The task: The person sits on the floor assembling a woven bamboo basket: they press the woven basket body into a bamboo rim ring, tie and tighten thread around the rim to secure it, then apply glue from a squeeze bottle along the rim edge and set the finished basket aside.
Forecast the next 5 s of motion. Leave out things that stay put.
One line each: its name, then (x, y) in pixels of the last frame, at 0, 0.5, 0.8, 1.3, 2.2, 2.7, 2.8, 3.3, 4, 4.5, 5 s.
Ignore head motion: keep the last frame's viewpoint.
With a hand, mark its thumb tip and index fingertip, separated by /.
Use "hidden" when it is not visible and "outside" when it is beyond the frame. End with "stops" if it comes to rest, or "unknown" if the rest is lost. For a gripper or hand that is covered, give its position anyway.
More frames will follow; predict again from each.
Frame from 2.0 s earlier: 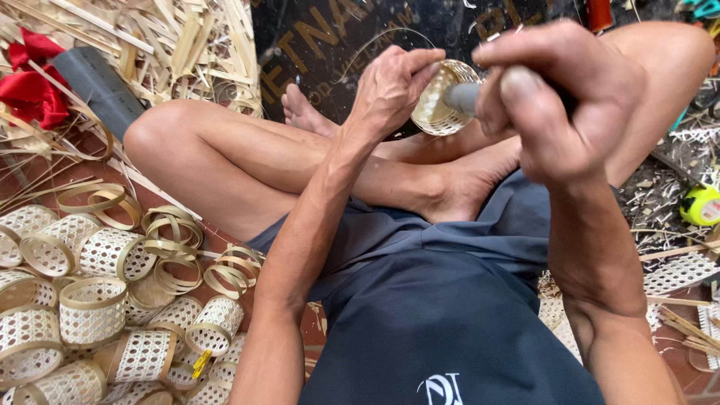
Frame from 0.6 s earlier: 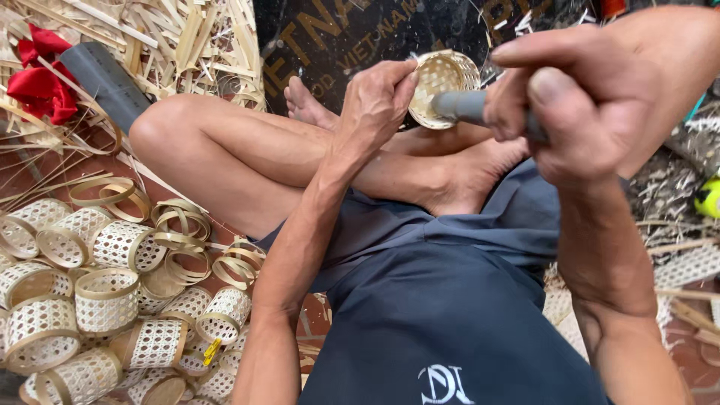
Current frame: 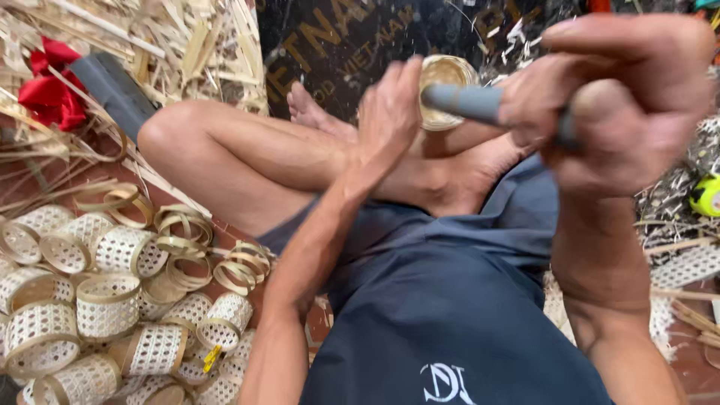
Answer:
small woven bamboo basket: (446, 88) (429, 100) (431, 95) (445, 95) (442, 96) (431, 100) (426, 103) (431, 102) (416, 109) (390, 57) (380, 68)
long gray plastic pipe: (484, 105) (443, 115) (450, 105) (480, 119) (483, 119) (492, 111) (509, 114) (451, 112) (444, 118) outside outside
left hand: (417, 80)/(418, 57) (411, 84)/(411, 73) (409, 75)/(411, 75) (416, 86)/(418, 64) (415, 85)/(415, 66) (428, 69)/(422, 64) (425, 75)/(412, 63) (408, 80)/(408, 76) (413, 73)/(406, 78) (322, 51)/(332, 26) (319, 71)/(322, 51)
right hand: (583, 107)/(557, 53) (501, 88)/(481, 39) (513, 82)/(485, 50) (528, 106)/(505, 56) (552, 111)/(521, 55) (575, 105)/(553, 42) (603, 118)/(584, 42) (496, 79)/(471, 39) (470, 103)/(448, 65) outside outside

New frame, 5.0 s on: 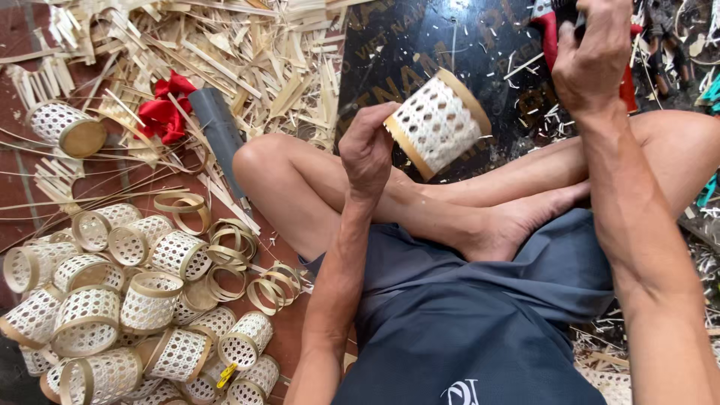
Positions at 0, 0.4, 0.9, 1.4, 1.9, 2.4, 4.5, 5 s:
small woven bamboo basket: (438, 124) (443, 138) (450, 147) (455, 139) (463, 139) (468, 140) (456, 135) (456, 135)
long gray plastic pipe: (567, 11) (589, 46) hidden hidden hidden hidden outside (530, 49)
left hand: (385, 120)/(393, 105) (421, 134)/(413, 124) (424, 138)/(420, 135) (434, 156)/(425, 125) (452, 134)/(437, 113) (451, 113)/(447, 113) outside (509, 98)/(513, 83)
right hand: (565, 23)/outside (504, 86)/(503, 85) (470, 129)/(466, 127) (473, 150)/(477, 126) (482, 133)/(485, 118) (491, 123)/(485, 114) unknown

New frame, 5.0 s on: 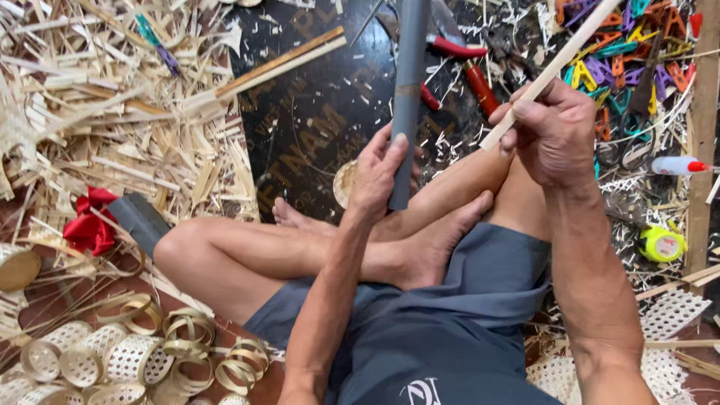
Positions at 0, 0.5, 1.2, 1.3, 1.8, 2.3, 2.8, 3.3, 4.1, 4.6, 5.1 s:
long gray plastic pipe: (408, 90) (424, 134) (408, 180) (420, 181) (398, 169) (403, 166) (500, 270) (440, 163) (450, 196) (456, 254) (435, 285)
flat bamboo rim strip: (554, 70) (541, 162) (508, 248) (490, 226) (268, 223) (445, 232) (436, 301) (405, 216) (404, 238) (407, 220) (448, 211)
left hand: (402, 137)/(406, 119) (406, 183)/(420, 165) (374, 221)/(428, 228) (373, 242)/(441, 242) (378, 230)/(395, 212) (380, 220)/(378, 191) (431, 306)/(464, 281) (405, 235)/(383, 194) (401, 252)/(417, 234) (396, 295)/(411, 242) (363, 308)/(377, 275)
right hand: (521, 105)/(513, 100) (490, 170)/(479, 163) (623, 261)/(589, 238) (564, 185)/(532, 176) (395, 154)/(372, 152) (535, 254)/(534, 255) (407, 212)/(377, 199) (425, 226)/(433, 231) (420, 242)/(409, 208) (488, 275)/(425, 230) (446, 183)/(434, 166)

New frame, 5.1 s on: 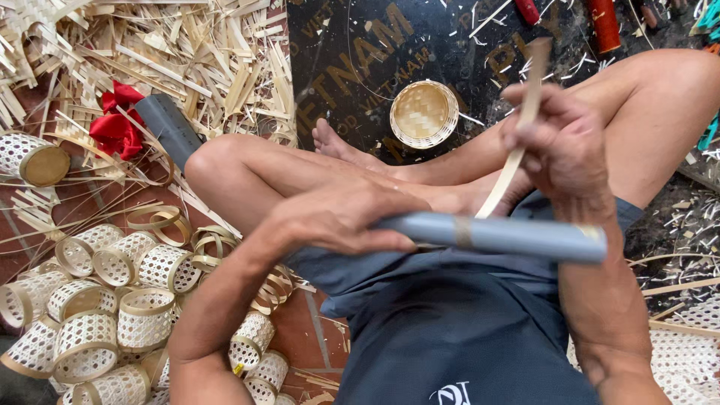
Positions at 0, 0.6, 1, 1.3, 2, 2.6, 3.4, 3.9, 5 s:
small woven bamboo basket: (424, 114) (424, 114) (424, 114) (430, 128) (434, 119) (434, 119) (434, 118) (429, 117) (430, 122)
long gray plastic pipe: (489, 236) (210, 73) (279, 86) stops
flat bamboo rim strip: (515, 158) (564, 118) (586, 107) (602, 106) (575, 132) (492, 165) (433, 89) stops
left hand: (406, 249)/(422, 217) (212, 95)/(201, 87) (317, 96)/(307, 87) (394, 112)/(390, 108) (449, 88)/(452, 80) (366, 166)/(384, 159) (416, 176)/(420, 154) (431, 155)/(432, 145) (430, 160)/(432, 149)
right hand: (521, 123)/(511, 101) (621, 91)/(650, 57) (643, 97)/outside outside/(678, 98) (710, 110)/(657, 125) (586, 134)/(554, 129) (463, 172)/(453, 152) (467, 169)/(454, 150) (454, 181)/(451, 164)

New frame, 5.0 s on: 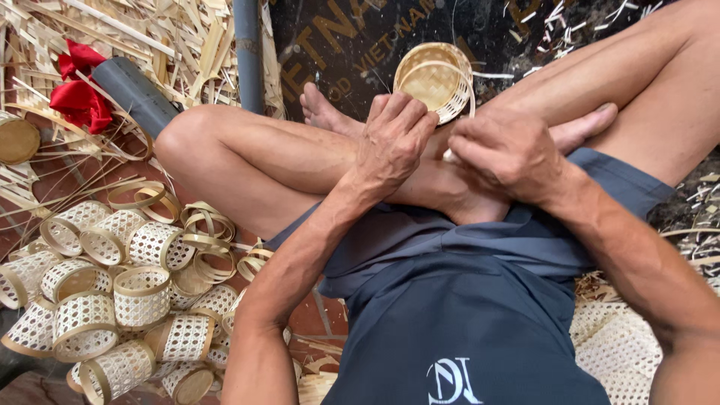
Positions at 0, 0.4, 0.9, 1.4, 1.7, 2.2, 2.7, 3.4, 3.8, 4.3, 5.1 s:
small woven bamboo basket: (433, 85) (430, 79) (434, 80) (430, 82) (432, 85) (437, 151) (435, 161) (438, 171) (440, 168) (434, 164) (426, 169)
flat bamboo rim strip: (441, 46) (432, 45) (436, 47) (433, 49) (434, 52) (435, 117) (435, 129) (434, 154) (434, 168) (427, 129) (424, 123)
left hand: (432, 130)/(435, 116) (427, 129)/(435, 115) (423, 126)/(422, 124) (419, 129)/(414, 128) (416, 131)/(416, 127) (416, 217)/(423, 205) (421, 226)/(432, 201) (429, 234)/(438, 215) (422, 235)/(437, 213) (425, 219)/(435, 197) (419, 203)/(429, 187)
right hand: (459, 155)/(456, 136) (458, 127)/(447, 111) (447, 132)/(442, 105) (444, 131)/(444, 120) (453, 130)/(456, 121) (475, 202)/(456, 181) (477, 211)/(454, 191) (504, 142)/(499, 126) (464, 184)/(470, 163) (475, 157)/(477, 149) (470, 193)/(455, 173)

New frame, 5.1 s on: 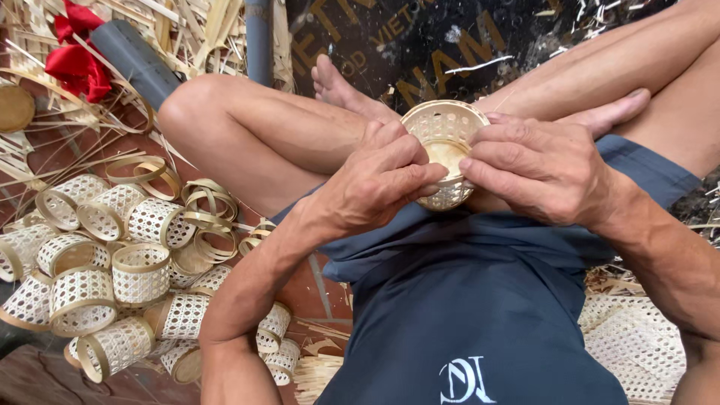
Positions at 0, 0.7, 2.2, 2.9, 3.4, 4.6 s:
small woven bamboo basket: (443, 152) (455, 196) (453, 188) (455, 197) (459, 187) (474, 188)
flat bamboo rim strip: (443, 104) (462, 179) (460, 181) (426, 164) (460, 146) (472, 167)
left hand: (431, 187)/(444, 171) (434, 279)/(458, 252) (440, 261)/(465, 243) (428, 240)/(444, 229) (437, 242)/(454, 228) (424, 243)/(430, 230)
right hand: (486, 179)/(473, 157) (502, 263)/(489, 250) (466, 257)/(458, 250) (456, 155)/(455, 137) (516, 226)/(506, 202) (499, 238)/(504, 224)

